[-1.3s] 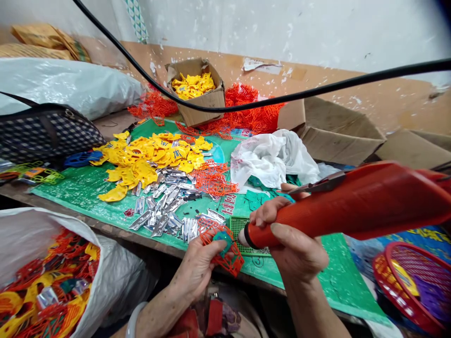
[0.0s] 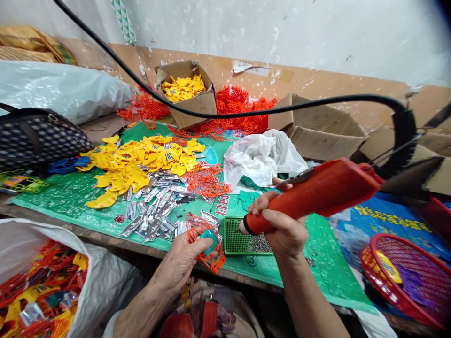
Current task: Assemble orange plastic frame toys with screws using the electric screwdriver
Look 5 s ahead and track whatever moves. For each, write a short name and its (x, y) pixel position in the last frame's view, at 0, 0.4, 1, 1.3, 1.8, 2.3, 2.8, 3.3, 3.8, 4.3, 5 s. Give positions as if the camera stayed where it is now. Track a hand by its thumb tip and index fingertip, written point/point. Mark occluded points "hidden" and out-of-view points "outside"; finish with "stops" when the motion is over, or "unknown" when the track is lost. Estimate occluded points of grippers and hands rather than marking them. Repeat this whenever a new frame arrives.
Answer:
orange electric screwdriver: (310, 195) (329, 193) (290, 186) (288, 185) (286, 186) (285, 187) (317, 201) (298, 214) (296, 213) (309, 205) (307, 194)
orange plastic frame with teal piece: (208, 244) (205, 244) (205, 254) (208, 253) (210, 254) (210, 251) (212, 250) (211, 249) (211, 247) (208, 245) (215, 263)
left hand: (218, 239)/(218, 233) (214, 240)/(192, 212) (208, 245)/(209, 240) (211, 243)/(211, 239) (213, 243)/(212, 238) (213, 240)/(212, 236) (215, 239)/(214, 234) (216, 239)/(214, 232) (216, 236)/(215, 233) (212, 235)/(195, 213) (218, 242)/(219, 250)
right hand: (266, 212)/(275, 178) (302, 223)/(299, 185) (253, 198)/(260, 193) (254, 198)/(258, 198) (251, 199)/(257, 197) (250, 200)/(256, 198) (270, 221)/(278, 189) (246, 240)/(259, 204) (237, 242)/(248, 207) (245, 233)/(261, 193) (247, 225)/(254, 202)

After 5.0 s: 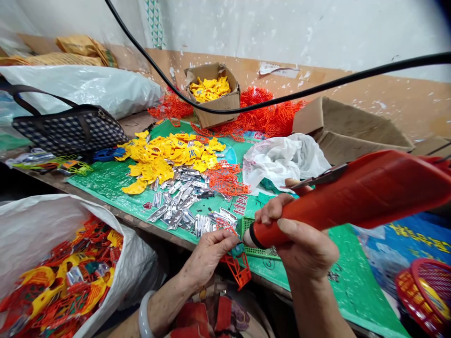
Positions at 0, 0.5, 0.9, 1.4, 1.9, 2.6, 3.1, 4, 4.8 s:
orange electric screwdriver: (352, 197) (341, 194) (325, 187) (328, 187) hidden (324, 202) hidden hidden (338, 159)
orange plastic frame with teal piece: (235, 257) (234, 254) (233, 254) (233, 253) (233, 246) (230, 247) (230, 248) (228, 248) (194, 232)
left hand: (240, 238)/(239, 245) (232, 232)/(233, 238) (230, 231)/(232, 235) (227, 228)/(231, 232) (233, 237)/(232, 230) (229, 243)/(232, 227) (231, 244)/(234, 229) (232, 237)/(232, 226) (192, 225)/(192, 205)
right hand: (280, 222)/(288, 201) (276, 219)/(290, 182) (269, 214)/(282, 177) (269, 213)/(283, 174) (279, 224)/(293, 193) (267, 231)/(279, 189) (264, 235)/(275, 210) (262, 243)/(279, 211) (279, 196)/(327, 178)

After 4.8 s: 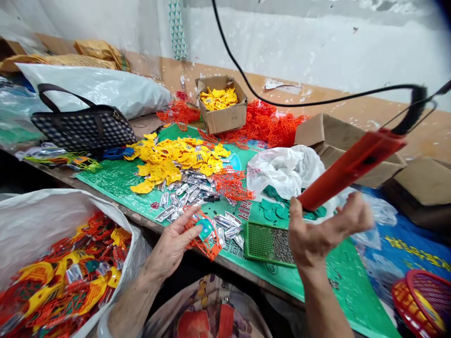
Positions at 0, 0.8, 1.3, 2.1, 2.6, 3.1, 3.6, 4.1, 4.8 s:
orange electric screwdriver: (347, 169) (349, 158) stops
orange plastic frame with teal piece: (204, 232) (209, 232) (214, 230) (219, 236) (225, 231) (244, 224) (255, 235) stops
silver plastic piece: hidden (231, 216) (232, 222) (229, 232) (228, 238) hidden hidden hidden hidden
left hand: (204, 224)/(201, 206) (212, 230)/(209, 210) (215, 230)/(213, 211) (228, 228)/(228, 219) (230, 226)/(231, 218) (238, 248)/(251, 240) (243, 261)/(270, 255) (239, 262)/(264, 258) (244, 257)/(263, 254)
right hand: (287, 201)/(333, 186) (232, 213)/(231, 213) (229, 233)/(229, 218) (229, 226)/(229, 221) (227, 236)/(231, 232) (248, 244)/(248, 243) (260, 259)/(263, 257) (260, 261)/(263, 260) (258, 259)/(261, 257)

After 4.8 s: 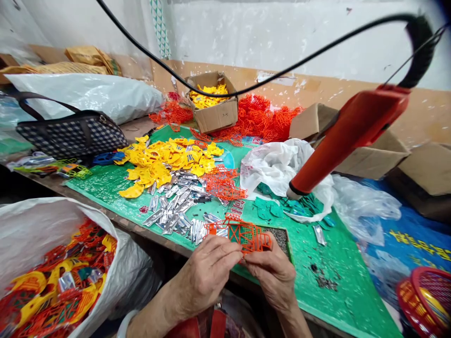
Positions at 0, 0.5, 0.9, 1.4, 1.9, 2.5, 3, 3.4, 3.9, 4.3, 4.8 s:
orange plastic frame with teal piece: (241, 237) (238, 235) (237, 235) (235, 236) (236, 238) (233, 239) (228, 236) (233, 234) (232, 238) (230, 240) (228, 244)
left hand: (227, 263)/(247, 259) (229, 261)/(244, 257) (232, 261)/(242, 255) (232, 262)/(243, 259) (235, 264)/(242, 260) (230, 261)/(236, 264) (228, 259)/(230, 265) (217, 249)/(224, 238) (214, 251)/(223, 255) (215, 255)/(223, 258) (222, 263)/(230, 266)
right hand: (244, 264)/(244, 262) (240, 260)/(240, 260) (239, 259)/(241, 260) (239, 261)/(238, 261) (249, 261)/(237, 259) (242, 262)/(234, 263) (240, 258)/(230, 250) (242, 255)/(235, 250) (246, 259)/(239, 253) (245, 260)/(238, 255) (235, 263)/(236, 264)

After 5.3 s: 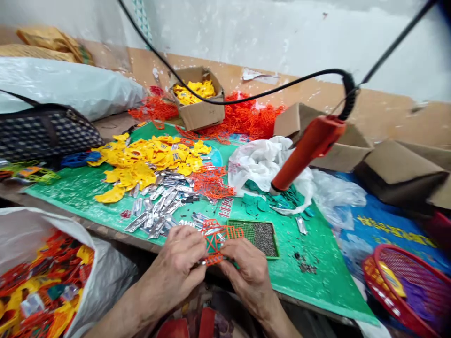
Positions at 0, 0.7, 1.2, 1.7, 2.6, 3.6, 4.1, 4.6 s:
orange electric screwdriver: (307, 150) (307, 150) (293, 144) (273, 183) (270, 183) (301, 192) (294, 194) (298, 194)
orange plastic frame with teal piece: (216, 240) (204, 257) (204, 256) (207, 255) (207, 255) (209, 257) (209, 258) (213, 258)
left hand: (204, 256)/(207, 268) (213, 250)/(221, 247) (213, 247)/(220, 246) (216, 249)/(223, 250) (219, 247)/(226, 239) (225, 250)/(230, 243) (224, 250)/(229, 244) (229, 253)/(233, 247)
right hand: (221, 259)/(217, 259) (325, 186)/(369, 171) (261, 170)/(271, 152) (242, 194)/(246, 193) (240, 197)/(244, 196) (246, 217)/(259, 186) (242, 219)/(254, 185) (233, 222)/(241, 203)

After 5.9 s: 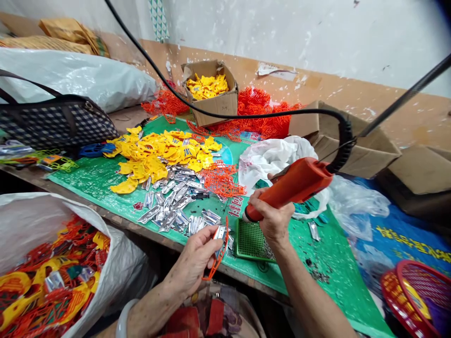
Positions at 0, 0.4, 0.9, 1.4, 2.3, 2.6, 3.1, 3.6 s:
orange electric screwdriver: (290, 187) (289, 187) (286, 186) (347, 188) (329, 204) (329, 206) (328, 219) (320, 221)
orange plastic frame with teal piece: (221, 251) (220, 249) (226, 249) (230, 255) (228, 260) (228, 261) (227, 264) (225, 269)
silver plastic piece: (220, 235) (218, 234) (220, 241) (229, 247) (228, 252) (227, 254) (225, 256) (223, 255)
left hand: (227, 239)/(228, 236) (225, 238)/(225, 235) (225, 233)/(218, 244) (235, 235)/(236, 240) (238, 241)/(235, 244) (236, 238)/(233, 245) (239, 240)/(238, 246) (234, 241)/(233, 246)
right hand: (252, 200)/(256, 199) (252, 199)/(256, 198) (250, 198)/(254, 197) (282, 211)/(297, 179) (255, 234)/(266, 201) (248, 240)/(256, 210) (235, 244)/(243, 237) (231, 242)/(244, 217)

